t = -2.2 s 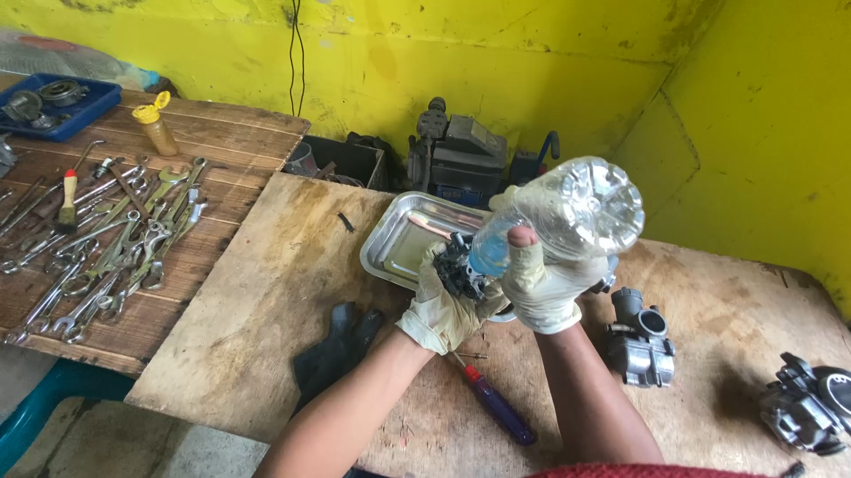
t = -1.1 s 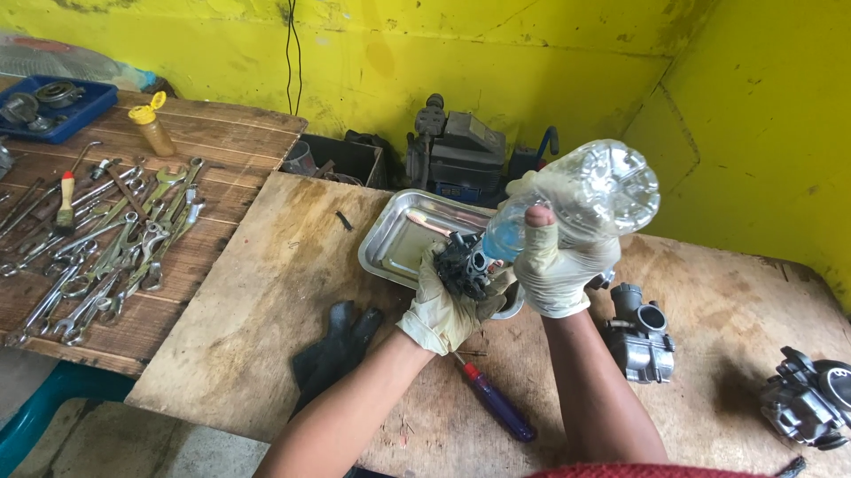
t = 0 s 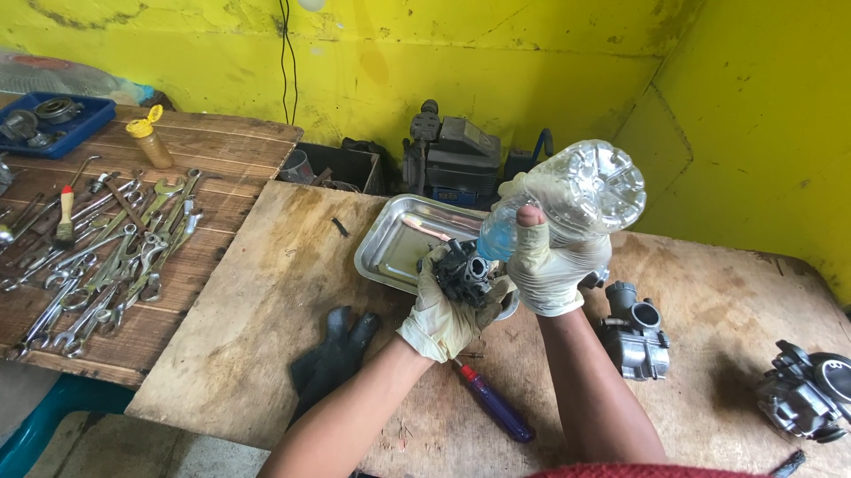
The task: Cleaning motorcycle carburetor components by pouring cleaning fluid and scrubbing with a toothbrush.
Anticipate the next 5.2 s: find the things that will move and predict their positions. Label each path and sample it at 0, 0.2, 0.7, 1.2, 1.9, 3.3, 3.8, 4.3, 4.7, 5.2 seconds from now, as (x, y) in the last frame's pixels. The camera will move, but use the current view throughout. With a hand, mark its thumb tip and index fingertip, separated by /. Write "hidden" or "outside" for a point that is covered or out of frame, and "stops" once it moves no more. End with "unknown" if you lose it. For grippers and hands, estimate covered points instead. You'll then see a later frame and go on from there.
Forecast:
clear plastic bottle with blue cap: (565, 202) (568, 197) (583, 190) (591, 176) (613, 179) (578, 169) (568, 179) (568, 182) (564, 182) (557, 187)
dark carburetor body: (464, 274) (465, 273) (467, 273) (466, 273) (460, 269) (471, 262) (472, 262) (480, 269) stops
left hand: (444, 243)/(482, 250) (443, 242)/(486, 250) (451, 246)/(501, 254) (445, 247)/(494, 254) (444, 251)/(488, 260) (487, 272)/(483, 236) (486, 269)/(484, 226) (494, 268)/(491, 237) (496, 263)/(497, 237) (498, 271)/(493, 243)
right hand: (514, 204)/(550, 188) (524, 200)/(552, 185) (542, 188)/(556, 182) (541, 166)/(563, 157) (583, 170)/(605, 157) (558, 160)/(565, 160) (537, 170)/(554, 166) (536, 176)/(557, 170) (527, 172)/(551, 165) (520, 183)/(540, 174)

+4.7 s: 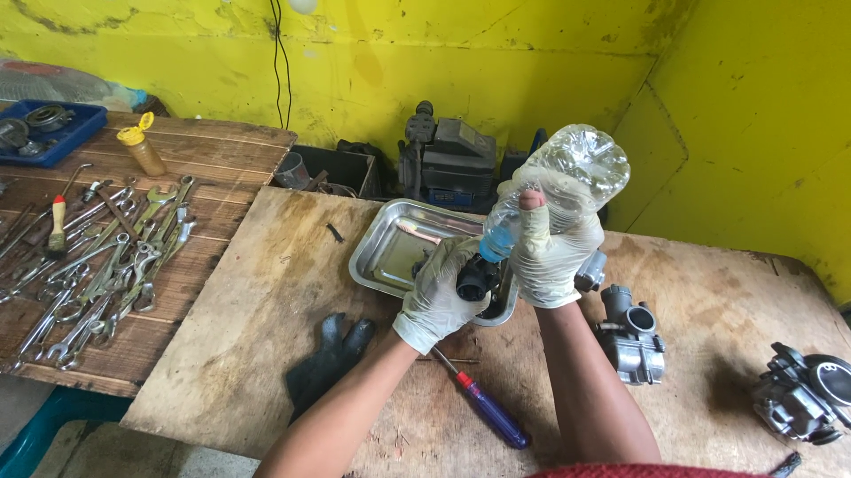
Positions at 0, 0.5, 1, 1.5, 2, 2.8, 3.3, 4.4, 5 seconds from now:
clear plastic bottle with blue cap: (556, 189) (549, 194) (539, 196) (552, 198) (552, 197) (577, 188) (621, 182) (562, 202) (591, 196)
left hand: (490, 269)/(490, 243) (492, 276)/(487, 249) (493, 257)/(484, 240) (487, 286)/(462, 210) (490, 292)/(461, 208) (493, 296)/(462, 213) (489, 294)/(465, 225) (488, 297)/(473, 238) (491, 296)/(475, 240)
right hand: (519, 179)/(543, 172) (512, 190)/(532, 181) (499, 197)/(521, 185) (515, 192)/(537, 183) (515, 191)/(532, 184) (543, 179)/(552, 174) (613, 171)/(590, 155) (528, 201)/(540, 189) (555, 186)/(560, 166)

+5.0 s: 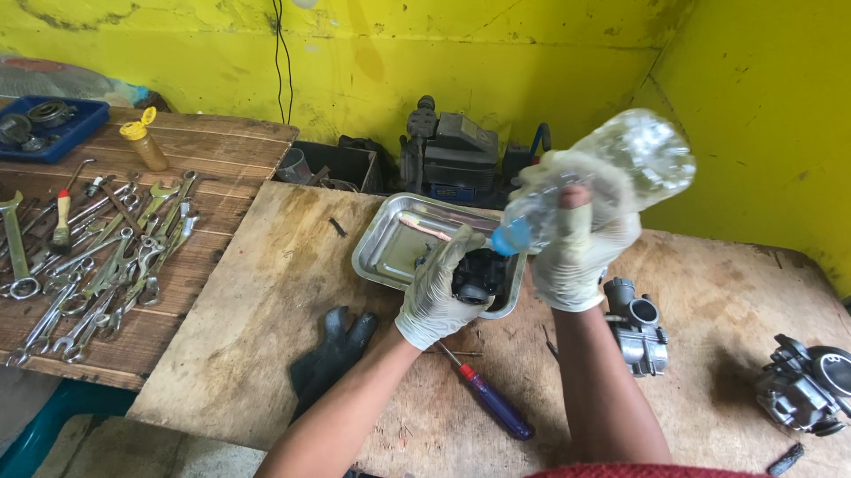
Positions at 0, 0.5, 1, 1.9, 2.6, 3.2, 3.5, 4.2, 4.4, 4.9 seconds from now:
clear plastic bottle with blue cap: (596, 182) (648, 166) (635, 174) (541, 319) (522, 336) stops
dark carburetor body: (479, 276) (479, 278) (471, 273) (437, 255) (435, 257) (448, 266) (457, 274) (461, 272) (462, 272) (468, 276)
screwdriver with purple and red handle: (483, 388) (483, 388) (483, 388) (483, 388) (483, 388) (534, 346) (552, 291) (537, 280) stops
left hand: (494, 288)/(478, 231) (495, 287)/(473, 231) (488, 286)/(466, 227) (456, 266)/(406, 204) (464, 268)/(404, 214) (465, 275)/(431, 230) (467, 284)/(447, 238) (467, 286)/(451, 237) (467, 289)/(450, 237) (463, 282)/(462, 242)
right hand: (560, 174)/(564, 155) (669, 154)/(623, 145) (634, 158)/(609, 152) (525, 326)/(575, 295) (483, 419)/(509, 383) (559, 384)/(566, 357) (573, 299)/(586, 291) (559, 282)/(567, 283) (557, 278)/(566, 285) (553, 290)/(560, 286)

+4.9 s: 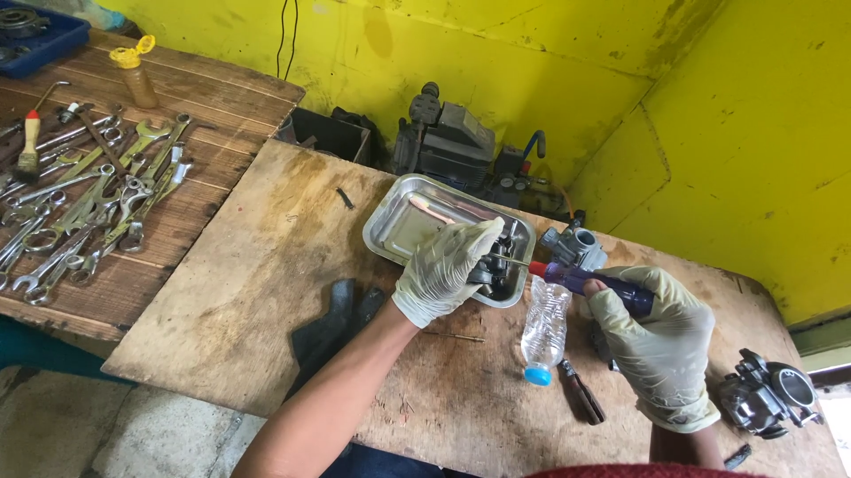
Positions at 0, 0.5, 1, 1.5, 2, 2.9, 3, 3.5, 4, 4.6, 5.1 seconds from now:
screwdriver with purple and red handle: (572, 278) (574, 272) (574, 272) (582, 283) (580, 285) (589, 274) (589, 274) (583, 273) (584, 274) (600, 270) (616, 295)
left hand: (477, 269)/(495, 228) (485, 266)/(491, 225) (484, 266)/(491, 227) (496, 268)/(495, 230) (494, 273)/(500, 234) (501, 269)/(502, 235) (498, 270)/(500, 232) (487, 267)/(496, 230) (494, 269)/(499, 233) (514, 289)/(501, 235) (499, 275)/(498, 229)
right hand: (592, 283)/(597, 280) (597, 282)/(603, 277) (600, 295)/(602, 273) (611, 306)/(620, 284) (609, 297)/(614, 288) (623, 267)/(623, 270) (620, 269)/(620, 275) (612, 274)/(612, 276) (607, 289)/(612, 273) (622, 292)/(644, 272) (649, 317)/(656, 301)

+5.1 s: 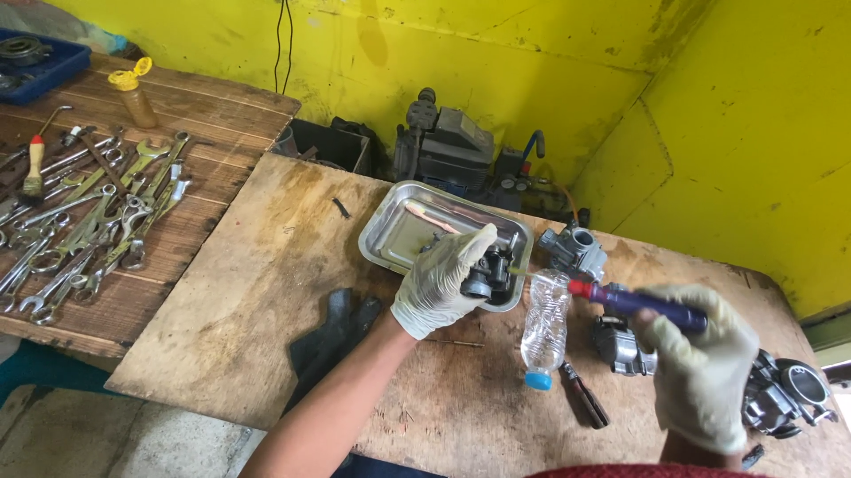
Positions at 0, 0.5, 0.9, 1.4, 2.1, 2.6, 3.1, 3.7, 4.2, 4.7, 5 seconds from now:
dark carburetor body: (487, 272) (453, 241) (430, 231) (406, 211) (406, 212) (413, 219) (433, 229) (432, 224) (443, 232) stops
screwdriver with purple and red handle: (610, 297) (470, 401) (450, 395) (444, 391) stops
pink toothbrush: (432, 219) (432, 219) (432, 219) (432, 219) (454, 230) (478, 215) (474, 225) (464, 231) (462, 238) (483, 231) (485, 237)
left hand: (494, 280)/(489, 234) (475, 255)/(437, 191) (459, 241)/(414, 194) (431, 218)/(385, 186) (438, 220)/(389, 186) (435, 231)/(393, 173) (450, 224)/(424, 185) (454, 218)/(424, 186) (457, 229)/(438, 189) (454, 229)/(441, 185) (457, 230)/(447, 193)
right hand: (644, 319)/(652, 302) (474, 425)/(489, 402) (461, 428)/(469, 396) (491, 390)/(480, 360) (470, 243)/(474, 239) (498, 242)/(497, 227) (507, 256)/(492, 229) (507, 259)/(490, 239) (513, 257)/(493, 240) (539, 243)/(505, 226) (540, 245)/(510, 229)

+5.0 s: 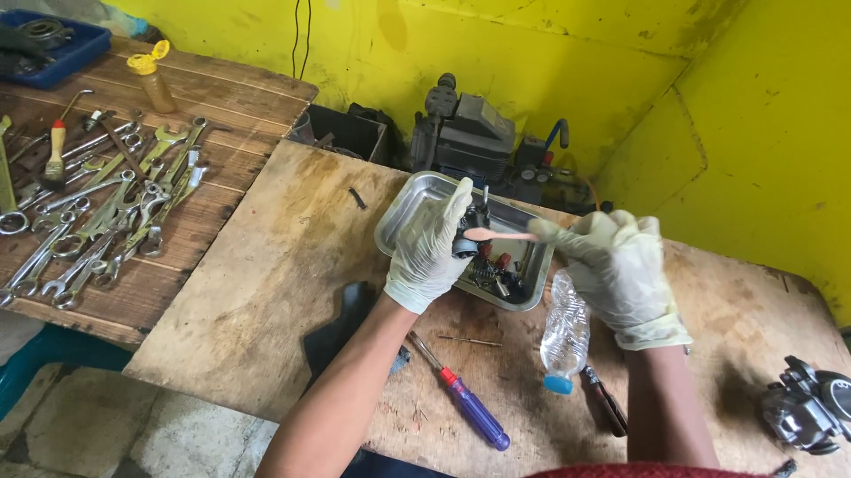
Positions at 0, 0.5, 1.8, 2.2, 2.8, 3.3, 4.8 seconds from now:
pink toothbrush: (511, 236) (507, 224) (509, 220) (529, 214) (533, 224) (540, 221) (529, 240)
left hand: (479, 226)/(470, 188) (475, 229)/(469, 187) (496, 240)/(465, 181) (482, 241)/(455, 176) (478, 238)/(456, 178) (478, 239)/(459, 178) (473, 230)/(454, 185)
right hand: (568, 244)/(536, 227) (555, 238)/(538, 223) (553, 235)/(536, 217) (577, 235)/(560, 214) (582, 244)/(581, 231) (592, 241)/(566, 217) (574, 250)/(554, 228)

